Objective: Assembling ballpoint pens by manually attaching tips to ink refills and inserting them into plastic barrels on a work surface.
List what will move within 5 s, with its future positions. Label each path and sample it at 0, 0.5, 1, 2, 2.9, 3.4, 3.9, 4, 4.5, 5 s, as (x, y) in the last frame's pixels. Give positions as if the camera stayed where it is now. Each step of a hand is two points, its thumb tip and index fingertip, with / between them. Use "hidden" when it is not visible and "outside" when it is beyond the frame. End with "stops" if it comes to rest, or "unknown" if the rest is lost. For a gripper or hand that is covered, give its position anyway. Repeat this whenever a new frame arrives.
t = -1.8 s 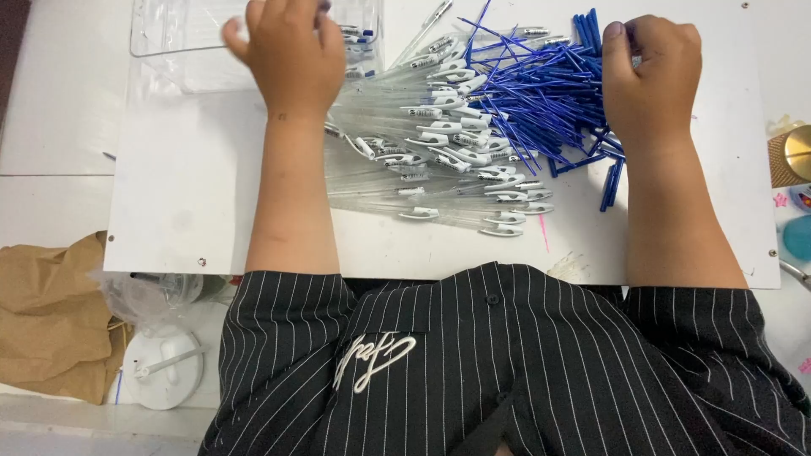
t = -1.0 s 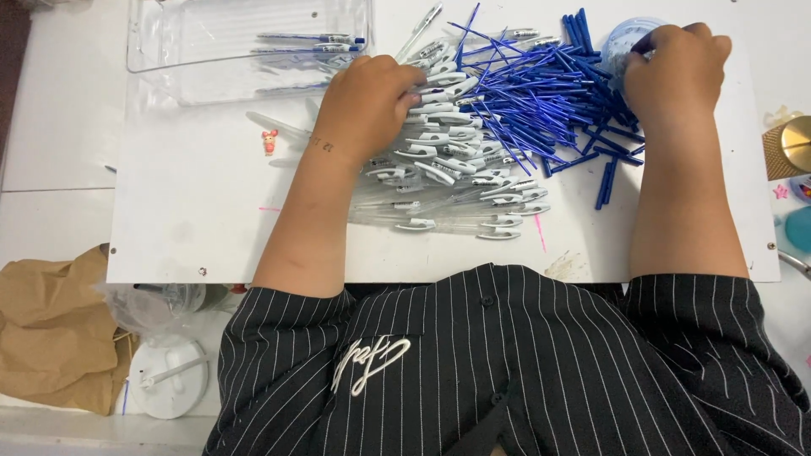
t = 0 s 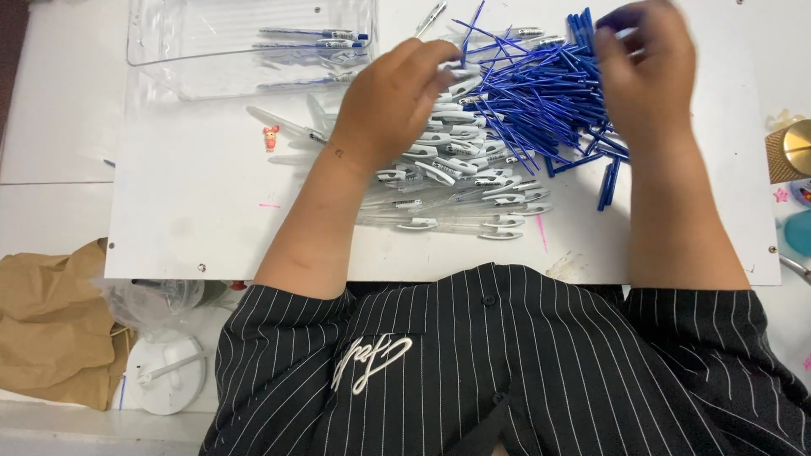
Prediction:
clear pen barrel with white clip: (454, 72) (482, 97) (482, 86) (469, 77) (482, 77) (459, 55) (462, 60) (464, 61) (467, 63) (475, 72)
blue pen plunger: hidden hidden hidden hidden hidden hidden hidden hidden (552, 65) (527, 62)
left hand: (446, 78)/(454, 59) (479, 107)/(495, 88) (469, 99)/(492, 71) (453, 91)/(475, 62) (444, 97)/(487, 62) (451, 72)/(463, 38) (455, 75)/(470, 45) (456, 76)/(471, 46) (456, 79)/(473, 48) (458, 89)/(481, 57)
right hand: (603, 32)/(604, 25) (521, 91)/(517, 85) (521, 93)/(514, 83) (539, 76)/(535, 73) (529, 72)/(542, 33) (504, 106)/(506, 98) (512, 106)/(516, 94) (509, 110)/(510, 94) (547, 75)/(547, 64) (555, 64)/(553, 57)

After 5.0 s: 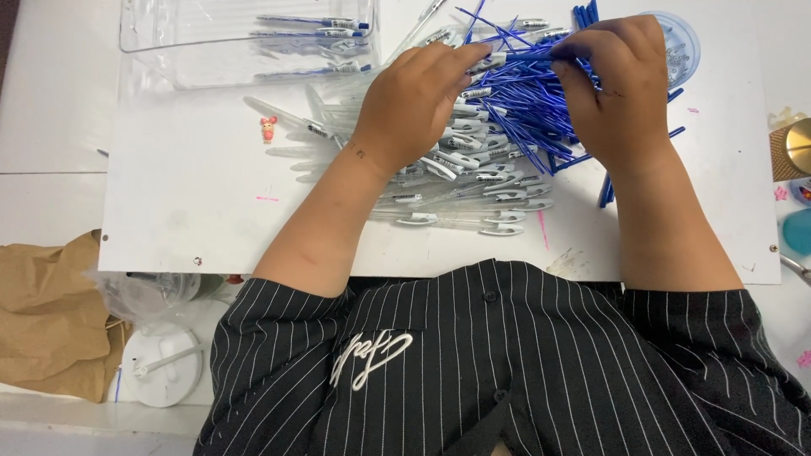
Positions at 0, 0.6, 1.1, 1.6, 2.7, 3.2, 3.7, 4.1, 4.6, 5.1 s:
clear pen barrel with white clip: (479, 63) (485, 84) (484, 86) (491, 92) (494, 95) (491, 93) (490, 88) (495, 96) (494, 92) (488, 82)
blue pen plunger: (532, 54) (527, 80) (524, 80) (508, 89) (512, 94) (509, 93) (504, 86) (512, 93) (511, 91) (508, 80)
left hand: (462, 81)/(486, 48) (480, 100)/(497, 58) (480, 104)/(492, 60) (485, 111)/(495, 74) (495, 115)/(506, 73) (488, 109)/(502, 69) (485, 105)/(498, 67) (495, 113)/(506, 79) (493, 112)/(504, 67) (478, 104)/(493, 30)
right hand: (562, 56)/(560, 49) (550, 74)/(542, 69) (545, 77)/(540, 72) (538, 83)/(531, 85) (543, 75)/(538, 108) (542, 70)/(536, 109) (540, 74)/(535, 83) (539, 73)/(540, 113) (542, 65)/(539, 108) (544, 74)/(536, 74)

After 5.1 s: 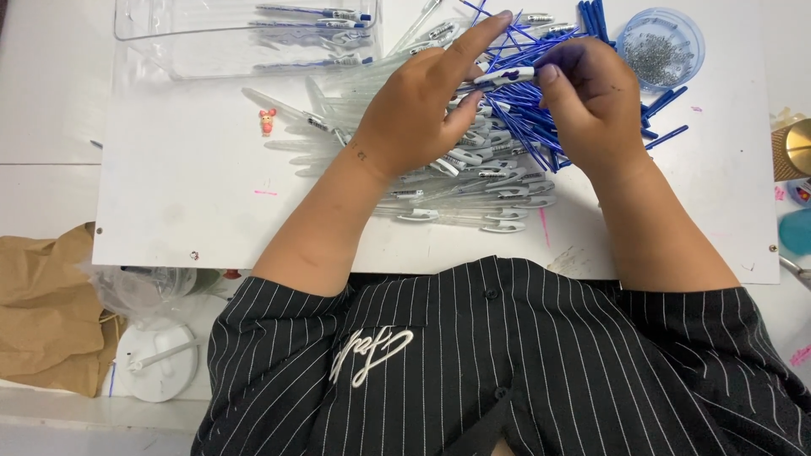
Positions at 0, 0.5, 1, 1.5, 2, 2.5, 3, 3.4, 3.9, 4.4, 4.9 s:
clear pen barrel with white clip: (492, 77) outside hidden hidden hidden hidden hidden hidden hidden hidden hidden
clear pen barrel with white clip: hidden hidden hidden (416, 48) (432, 43) (447, 38) (477, 53) (491, 76) (493, 79) (495, 82) (501, 92)
left hand: (481, 99)/(499, 24) (360, 26)/(374, 10) outside/(347, 31) (414, 55)/(399, 62) (422, 52)/(416, 43) (435, 43)/(434, 44) (446, 64)/(474, 49) (466, 83)/(490, 70) (464, 83)/(489, 74) (472, 85)/(491, 76) (472, 92)/(494, 88)
right hand: (549, 69)/(540, 69) outside (641, 10)/(635, 19) (665, 23)/(671, 26) (646, 47)/(649, 47) (647, 43)/(649, 43) (564, 56)/(564, 44) (526, 79)/(529, 69) (531, 76)/(529, 71) (533, 77)/(532, 74) (521, 93)/(521, 93)

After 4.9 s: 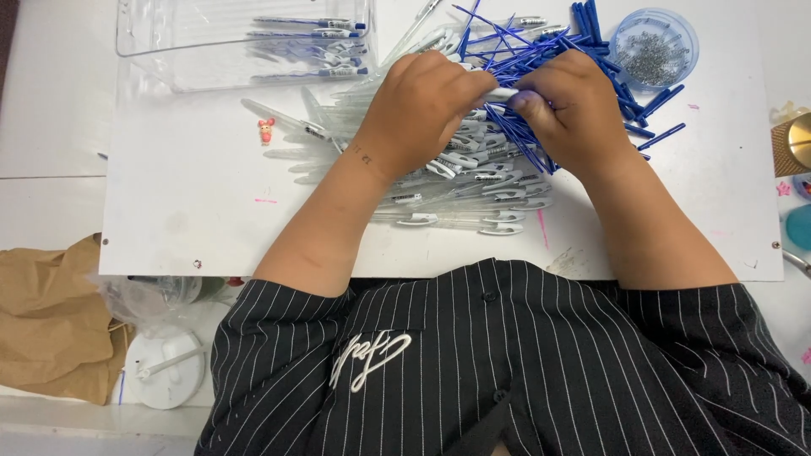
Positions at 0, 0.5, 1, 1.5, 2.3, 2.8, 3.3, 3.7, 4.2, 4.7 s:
clear pen barrel with white clip: (494, 95) (478, 67) (481, 72) (483, 70) (487, 80) (470, 53) (475, 56) (482, 68) (489, 83) (495, 93)
thin blue ink refill: hidden hidden hidden (528, 85) (603, 50) hidden hidden hidden hidden hidden
blue pen plunger: hidden hidden hidden hidden hidden hidden (540, 105) (540, 57) (520, 85) (521, 93)
left hand: (465, 96)/(487, 92) (462, 76)/(472, 67) (467, 80)/(474, 73) (466, 77)/(477, 68) (463, 86)/(482, 77) (460, 67)/(463, 56) (463, 67)/(469, 56) (465, 75)/(478, 66) (461, 82)/(484, 77) (481, 104)/(491, 87)
right hand: (514, 96)/(515, 96) (501, 127)/(515, 127) (496, 127)/(509, 126) (518, 92)/(523, 90) (560, 60)/(534, 57) (532, 95)/(542, 76) (534, 116)/(541, 108) (546, 78)/(541, 45) (527, 88)/(527, 75) (527, 82)/(511, 65)

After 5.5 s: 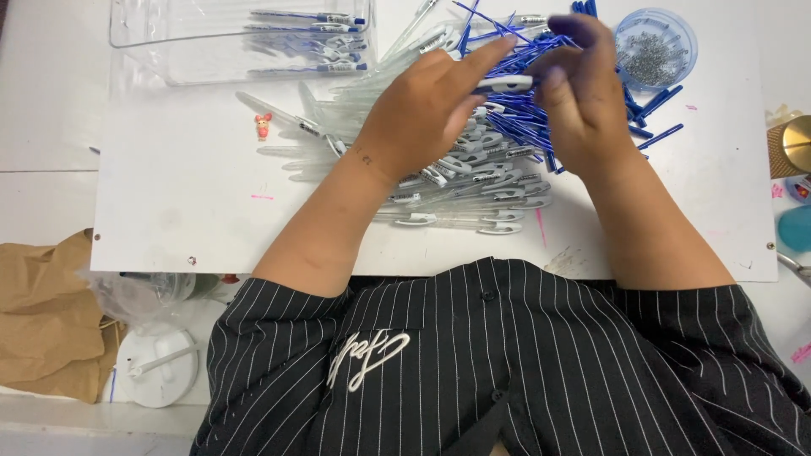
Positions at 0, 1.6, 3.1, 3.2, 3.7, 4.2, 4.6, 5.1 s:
left hand: (480, 102)/(506, 43) (482, 100)/(511, 52) (409, 39)/(397, 2) (426, 59)/(421, 17) (422, 79)/(402, 79) (412, 72)/(399, 83) (404, 68)/(395, 86) (407, 80)/(398, 82)
right hand: (550, 71)/(557, 29) (543, 62)/(538, 80) (639, 10)/(631, 26) outside/(655, 19) (636, 49)/(642, 46) (644, 50)/(649, 46) (659, 19)/(667, 35) (646, 20)/(655, 26)

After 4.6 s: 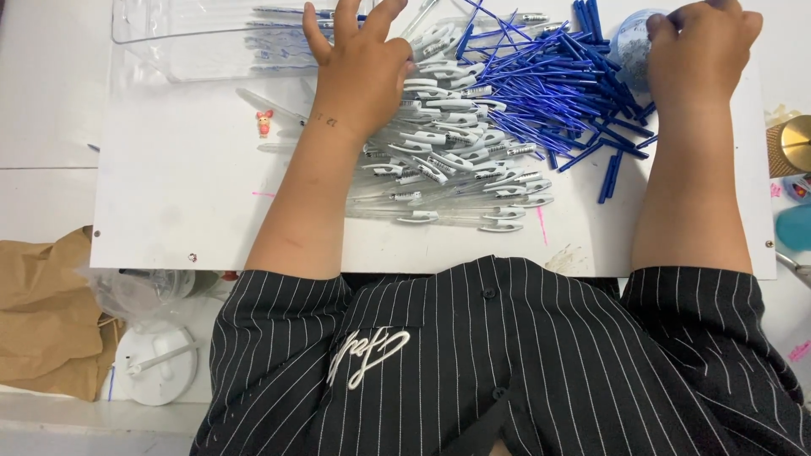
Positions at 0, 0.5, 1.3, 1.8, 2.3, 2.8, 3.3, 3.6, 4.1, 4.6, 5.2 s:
clear pen barrel with white clip: hidden (417, 66) (440, 45) (448, 45) (448, 45) (454, 47) (472, 73) (478, 79) (478, 79) (481, 82) (454, 60)
left hand: (406, 64)/(398, 82) (409, 77)/(400, 79) (417, 49)/(421, 49) (427, 51)/(428, 51) (431, 52)/(431, 52) (437, 53)/(434, 56) (457, 78)/(459, 75) (463, 84)/(468, 75) (465, 85)/(469, 75) (468, 88)/(469, 81) (454, 68)/(453, 64)
right hand: (661, 16)/(668, 32) (648, 16)/(657, 23) (645, 38)/(642, 37) (643, 38)/(643, 37) (651, 37)/(653, 32) (662, 12)/outside (533, 71)/(530, 61) (531, 76)/(528, 65) (532, 78)/(527, 66) (531, 80)/(518, 62) (557, 73)/(556, 62)

